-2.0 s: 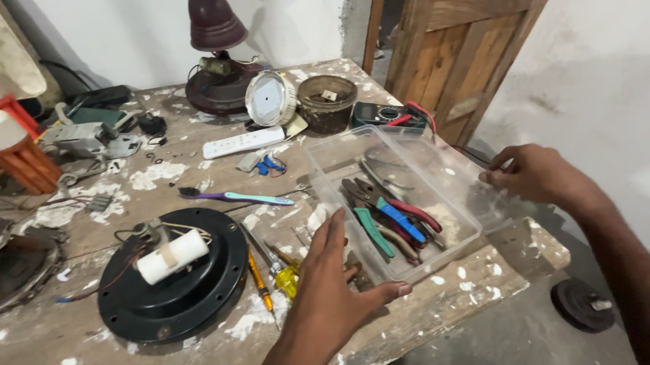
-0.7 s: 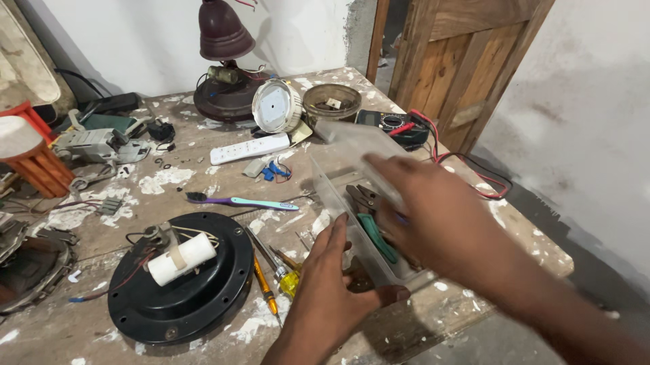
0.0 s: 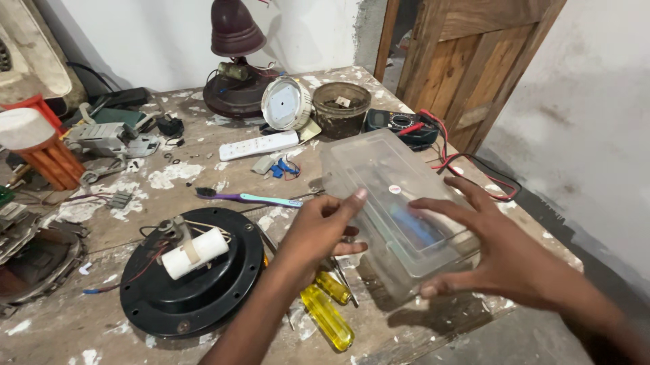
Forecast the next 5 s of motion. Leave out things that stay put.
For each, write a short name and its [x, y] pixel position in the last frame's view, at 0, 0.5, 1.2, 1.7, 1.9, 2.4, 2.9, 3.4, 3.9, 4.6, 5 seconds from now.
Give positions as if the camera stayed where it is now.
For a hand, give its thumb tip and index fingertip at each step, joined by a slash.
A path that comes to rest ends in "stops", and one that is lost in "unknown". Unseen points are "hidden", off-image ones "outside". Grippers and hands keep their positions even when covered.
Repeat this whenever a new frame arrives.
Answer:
clear plastic toolbox: [398, 211] [432, 210] [486, 213] [485, 203] [428, 173] stops
metal motor stator with copper windings: [35, 259] [35, 259] [35, 259] [35, 259] [35, 259] [35, 259] [35, 259] [27, 251] [14, 243] outside outside
purple and teal toothbrush: [250, 198] [250, 198] [250, 198] [250, 198] [250, 198] [250, 198] [250, 198] [250, 198] [257, 191] [240, 142] [232, 140]
left hand: [359, 193]/[355, 216] [423, 212]/[410, 227] [457, 253]/[436, 255] [313, 247]/[299, 230] [201, 243]/[130, 191] [198, 277]/[182, 222] [201, 279]/[190, 220] [98, 277]/outside [62, 282]/outside [6, 244]/outside [104, 239]/[106, 219]
right hand: [425, 295]/[408, 206] [501, 282]/[473, 199] [550, 265]/[514, 193] [459, 260]/[446, 212] [348, 274]/[332, 239] [246, 279]/[222, 202] [241, 265]/[228, 217] [276, 187]/[261, 166] [287, 197]/[280, 188] [261, 146]/[258, 141] [274, 173]/[262, 166]

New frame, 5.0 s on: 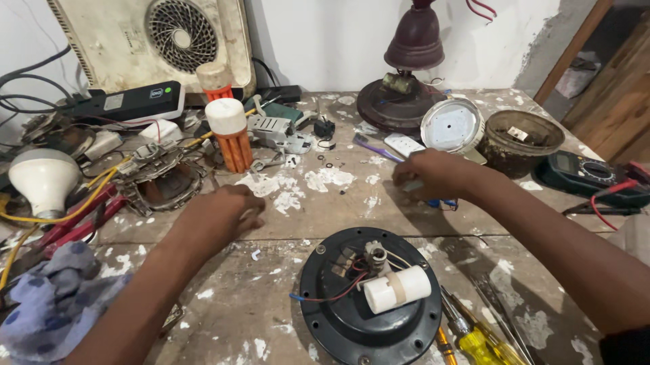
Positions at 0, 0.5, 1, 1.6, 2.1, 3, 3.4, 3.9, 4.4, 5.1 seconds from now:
round black fan motor with white capacitor: [370, 298] [370, 298] [370, 298] [370, 298] [370, 298] [370, 298] [370, 298] [370, 298] [363, 291] [360, 285]
white remote control: [408, 147] [402, 145] [402, 145] [406, 136] [419, 132] [345, 150] [205, 216] [118, 264] [111, 227] [93, 263]
left hand: [256, 224]/[259, 205] [254, 191]/[246, 189] [304, 190]/[295, 188] [303, 194]/[295, 188] [306, 198]/[301, 186] [316, 144]/[326, 145] [208, 148]/[219, 172] [154, 196]/[133, 192] [128, 203]/[101, 198] [348, 364]/[308, 242]
right hand: [412, 196]/[400, 185] [400, 157]/[392, 150] [391, 155]/[392, 138] [395, 153]/[388, 119] [411, 151]/[391, 121] [342, 168]/[327, 123] [334, 198]/[316, 167] [422, 319]/[367, 204] [379, 333]/[361, 210] [477, 356]/[494, 313]

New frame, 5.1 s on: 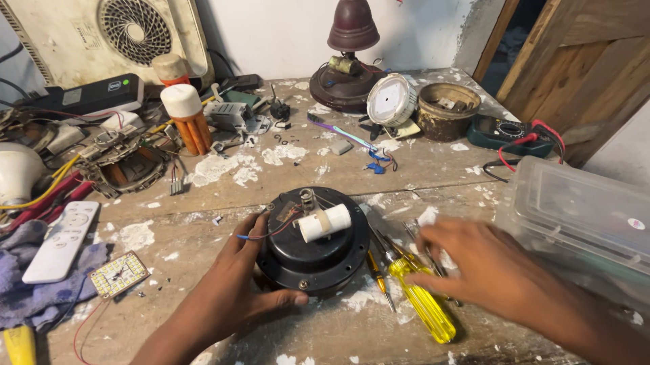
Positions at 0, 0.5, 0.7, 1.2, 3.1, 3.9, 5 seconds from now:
round black fan motor with white capacitor: [311, 239] [311, 239] [314, 238] [322, 225] [313, 209] [326, 224] [323, 224]
large yellow-handled screwdriver: [416, 292] [412, 274] [412, 267] [396, 269] [396, 269] [392, 272] [453, 74]
left hand: [303, 306]/[265, 210] [316, 304]/[262, 209] [319, 299]/[265, 213] [327, 285]/[271, 199] [280, 273]/[172, 166] [334, 214]/[325, 177] [332, 233]/[330, 185]
right hand: [409, 287]/[426, 252] [414, 300]/[438, 282] [413, 288]/[432, 268] [406, 255]/[420, 237] [452, 112]/[463, 31] [422, 301]/[387, 282] [446, 90]/[440, 67]

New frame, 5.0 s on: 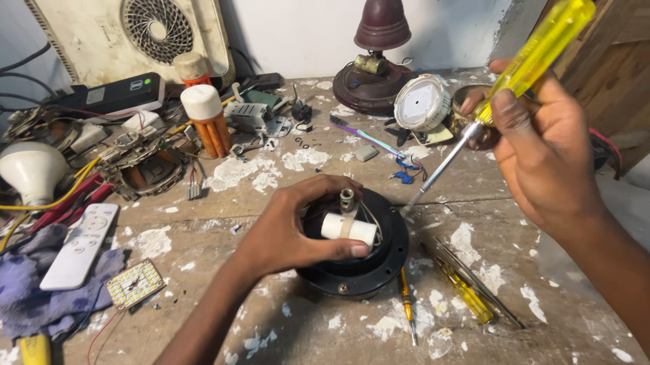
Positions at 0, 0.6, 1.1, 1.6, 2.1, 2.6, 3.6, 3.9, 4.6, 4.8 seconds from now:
large yellow-handled screwdriver: [513, 79] [474, 110] [468, 114] [419, 198] stops
slim yellow-handled screwdriver: [464, 290] [464, 290] [464, 290] [464, 290] [464, 290] [469, 292] [450, 181] [441, 177] [355, 237] [353, 238]
left hand: [362, 252]/[358, 197] [347, 149]/[358, 186] [333, 263]/[367, 198] [334, 273]/[367, 200] [332, 269]/[363, 204] [337, 264]/[363, 201] [339, 261]/[365, 199] stops
right hand: [501, 97]/[493, 70] [447, 131]/[471, 102] [443, 126]/[457, 112] [421, 219]/[429, 193] [419, 223]/[438, 213] [456, 288]/[476, 270] [458, 189]/[455, 172] [451, 159]/[445, 137] [364, 223]/[370, 198] [362, 226]/[365, 201]

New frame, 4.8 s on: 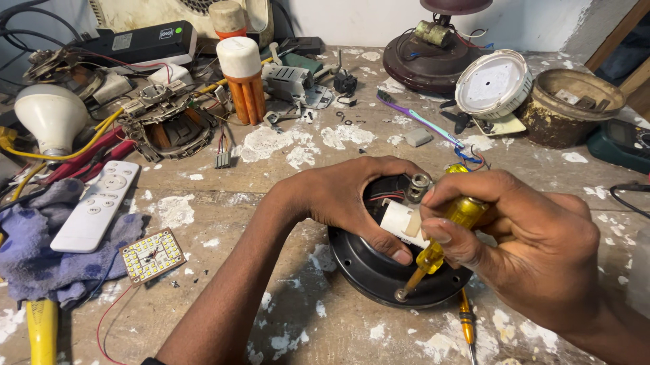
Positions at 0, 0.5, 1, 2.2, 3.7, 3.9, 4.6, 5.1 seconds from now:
slim yellow-handled screwdriver: [439, 243] [439, 245] [439, 242] [457, 255] [473, 262] [470, 263] [486, 276] [514, 296]
left hand: [395, 262]/[424, 192] [393, 261]/[423, 190] [386, 259]/[426, 188] [382, 255]/[426, 182] [388, 267]/[427, 184] [387, 266]/[433, 186] [388, 261]/[423, 182] [383, 257]/[421, 178]
right hand: [434, 226]/[437, 195] [433, 246]/[429, 204] [425, 270]/[415, 222] [434, 274]/[449, 282] [425, 244]/[499, 267] [421, 250]/[495, 264] [449, 222]/[491, 251] [423, 238]/[406, 265]

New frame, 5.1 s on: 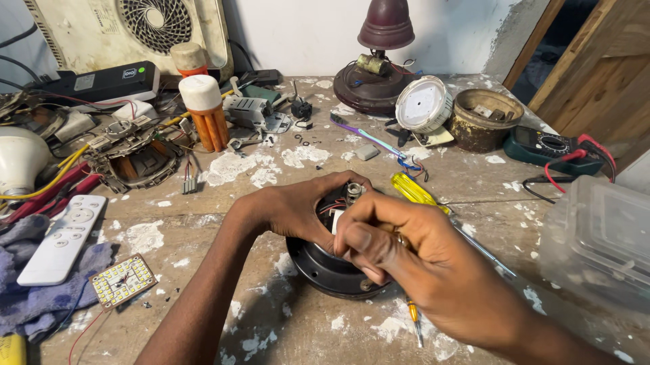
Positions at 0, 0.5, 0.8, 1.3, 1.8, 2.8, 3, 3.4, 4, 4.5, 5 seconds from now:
slim yellow-handled screwdriver: [389, 253] [380, 255] [378, 256] [390, 241] [393, 249] [368, 248] [376, 253] [388, 247] [381, 253] [382, 255] [380, 262]
left hand: [339, 259]/[369, 187] [340, 258]/[368, 187] [337, 259]/[369, 186] [344, 262]/[361, 193] [346, 262]/[363, 192] [337, 259]/[350, 204] [340, 261]/[356, 181] [341, 262]/[367, 187] [340, 261]/[360, 176] [347, 270]/[361, 186] [350, 268]/[368, 190]
right hand: [354, 231]/[347, 257] [340, 199]/[387, 261] [337, 227]/[404, 262] [376, 180]/[364, 212] [386, 184]/[394, 249] [339, 184]/[340, 220] [344, 189]/[358, 221] [343, 251]/[386, 231] [352, 263]/[439, 266] [374, 274]/[412, 253] [397, 287]/[416, 263]

